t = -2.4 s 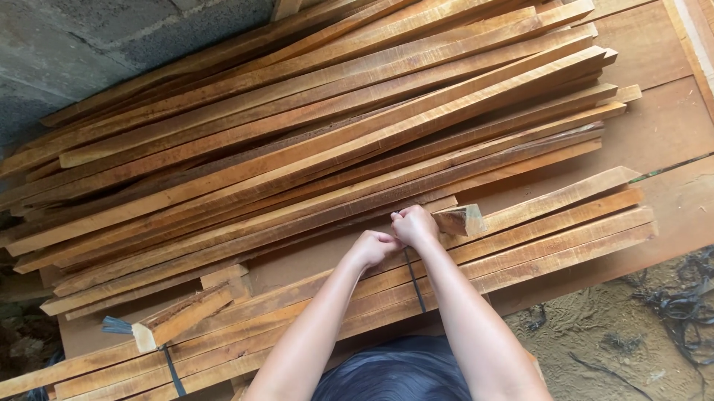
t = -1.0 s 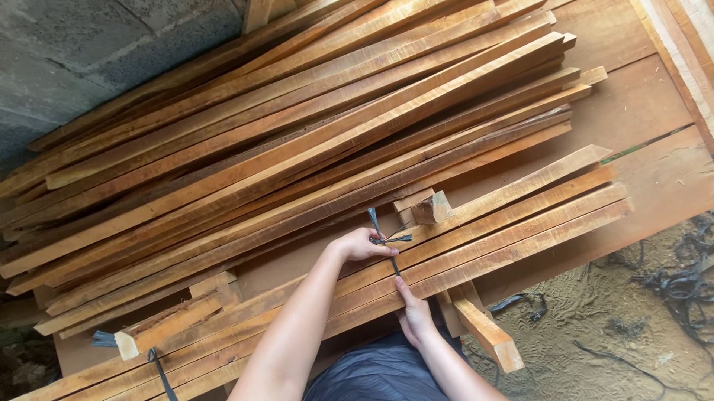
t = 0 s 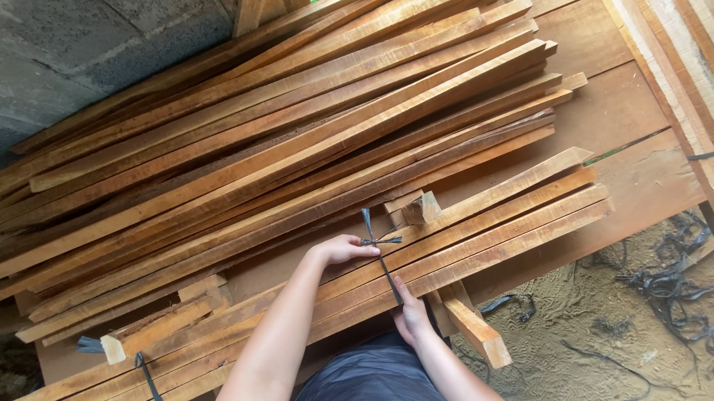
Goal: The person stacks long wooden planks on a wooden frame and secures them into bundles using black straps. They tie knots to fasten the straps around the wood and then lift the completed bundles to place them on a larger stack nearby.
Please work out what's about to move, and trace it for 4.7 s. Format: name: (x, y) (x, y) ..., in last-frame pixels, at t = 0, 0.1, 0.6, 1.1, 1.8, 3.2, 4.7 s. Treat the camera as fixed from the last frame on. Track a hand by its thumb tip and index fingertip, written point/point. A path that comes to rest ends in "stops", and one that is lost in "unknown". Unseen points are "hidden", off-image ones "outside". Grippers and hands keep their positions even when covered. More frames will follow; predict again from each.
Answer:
bundle of wooden planks tied with black straps: (279, 317) (279, 317) (279, 317) (279, 317) (287, 301) (294, 322) (291, 347)
left hand: (380, 256)/(373, 253) (378, 256)/(369, 259) (339, 270)/(324, 254) (299, 307)/(267, 284) (296, 304)/(268, 284) (327, 347)/(334, 336) (434, 274)/(417, 268)
right hand: (399, 280)/(391, 274) (399, 281)/(393, 272) (376, 317)/(382, 327) (302, 294)/(313, 261) (296, 279)/(325, 255) (325, 351)/(318, 306) (430, 287)/(409, 278)

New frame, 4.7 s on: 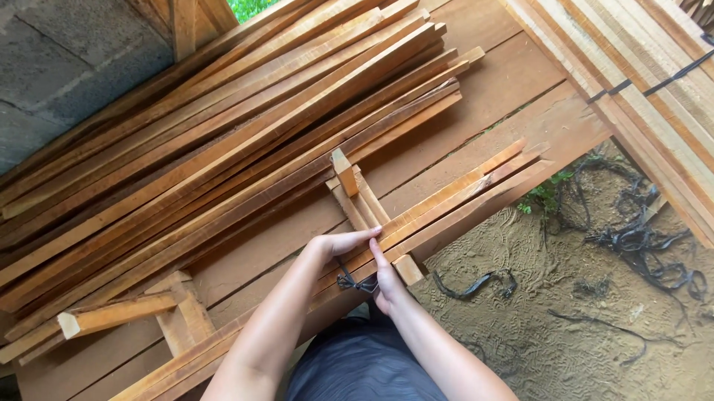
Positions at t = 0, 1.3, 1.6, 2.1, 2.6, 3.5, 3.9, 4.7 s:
bundle of wooden planks tied with black straps: (262, 329) (246, 330) (250, 323) (238, 329) (225, 339) (198, 353) (207, 349) (244, 329)
left hand: (379, 230)/(373, 236) (293, 319)/(269, 280) (286, 318)/(270, 282) (289, 316)/(266, 282) outside outside/(174, 382) outside/(173, 387) (235, 326)/(275, 316)
right hand: (375, 241)/(364, 244) (308, 319)/(307, 271) (309, 312)/(309, 270) (286, 315)/(306, 276) (168, 363)/(187, 340) outside/(153, 395) (115, 398)/(148, 386) (254, 297)/(289, 289)

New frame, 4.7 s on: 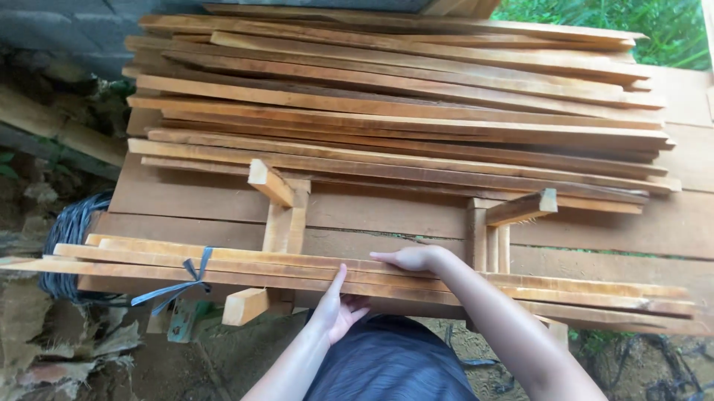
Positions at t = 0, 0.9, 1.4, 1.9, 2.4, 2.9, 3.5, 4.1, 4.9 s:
bundle of wooden planks tied with black straps: (351, 277) (342, 276) (342, 267) (345, 235) (348, 240) (349, 232) stops
left hand: (340, 267)/(359, 279) (343, 266)/(354, 276) (331, 255)/(350, 268) (333, 236)/(347, 237) (335, 243)/(351, 254) (419, 276)/(422, 225) (441, 269)/(437, 220) (466, 222)/(432, 221) (365, 259)/(383, 216)
right hand: (371, 257)/(385, 266) (359, 252)/(367, 269) (353, 241)/(364, 257) (354, 217)/(381, 214) (360, 214)/(379, 204) (457, 275)/(439, 284) (477, 254)/(453, 250) (474, 255)/(451, 252) (400, 253)/(416, 224)

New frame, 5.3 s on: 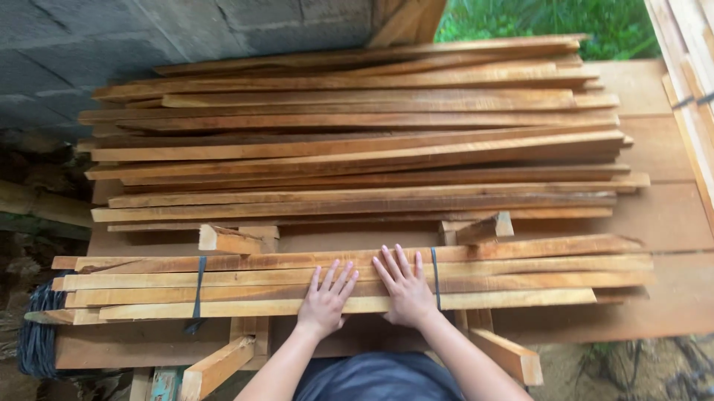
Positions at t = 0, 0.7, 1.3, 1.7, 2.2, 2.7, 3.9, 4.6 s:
bundle of wooden planks tied with black straps: (327, 284) (327, 284) (327, 284) (327, 284) (327, 284) (327, 284) (328, 286) (323, 313)
left hand: (347, 318)/(356, 272) (222, 313)/(231, 285) (167, 305)/(177, 309) (157, 315)/(187, 306) (169, 311)/(198, 307) (271, 377)/(272, 395) (344, 304)/(317, 255) (327, 328)/(319, 287)
right hand: (385, 316)/(376, 258) (274, 295)/(276, 278) (146, 288)/(201, 275) (155, 292)/(203, 279) (153, 291)/(171, 269) (331, 269)/(335, 257) (348, 294)/(375, 255) (371, 332)/(379, 281)

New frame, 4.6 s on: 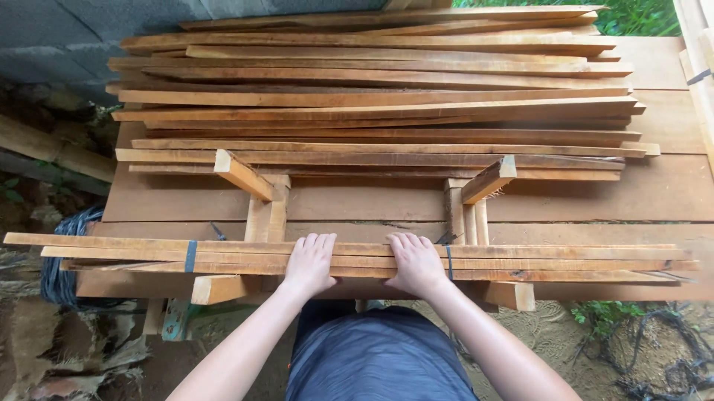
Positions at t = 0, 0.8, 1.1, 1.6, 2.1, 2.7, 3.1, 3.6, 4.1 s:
bundle of wooden planks tied with black straps: (332, 261) (330, 258) (330, 265) (325, 287) (332, 282) (331, 279) (336, 262) (334, 261) (322, 266)
left hand: (335, 276)/(331, 236) (337, 275)/(326, 241) (365, 253)/(344, 246) (475, 258)/(457, 258) (476, 260)/(452, 261) (436, 268)/(429, 244) (332, 283)/(335, 238) (340, 279)/(334, 241) (246, 256)/(262, 245)
right hand: (377, 280)/(389, 231) (374, 277)/(385, 236) (425, 286)/(427, 281) (474, 271)/(450, 264) (473, 271)/(445, 265) (427, 297)/(421, 301) (362, 286)/(373, 243) (358, 283)/(374, 247) (284, 248)/(287, 240)

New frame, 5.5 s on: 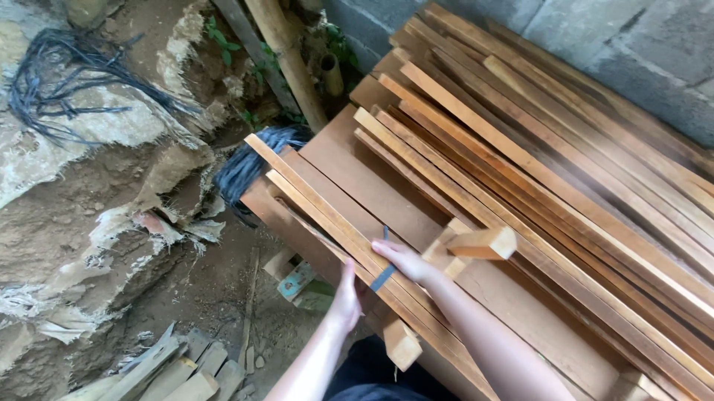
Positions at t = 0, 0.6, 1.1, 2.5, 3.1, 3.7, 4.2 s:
bundle of wooden planks tied with black straps: (463, 351) (466, 356) (468, 360) (513, 341) (515, 331) stops
left hand: (351, 260)/(364, 261) (481, 386)/(459, 364) (487, 362)/(479, 365) (489, 334)/(470, 337) (482, 358)/(529, 331) (508, 375)/(541, 332) outside/(637, 379)
right hand: (374, 241)/(369, 245) (521, 322)/(508, 328) (475, 328)/(470, 349) (541, 336)/(544, 331) outside/(557, 391) outside/(565, 392) outside

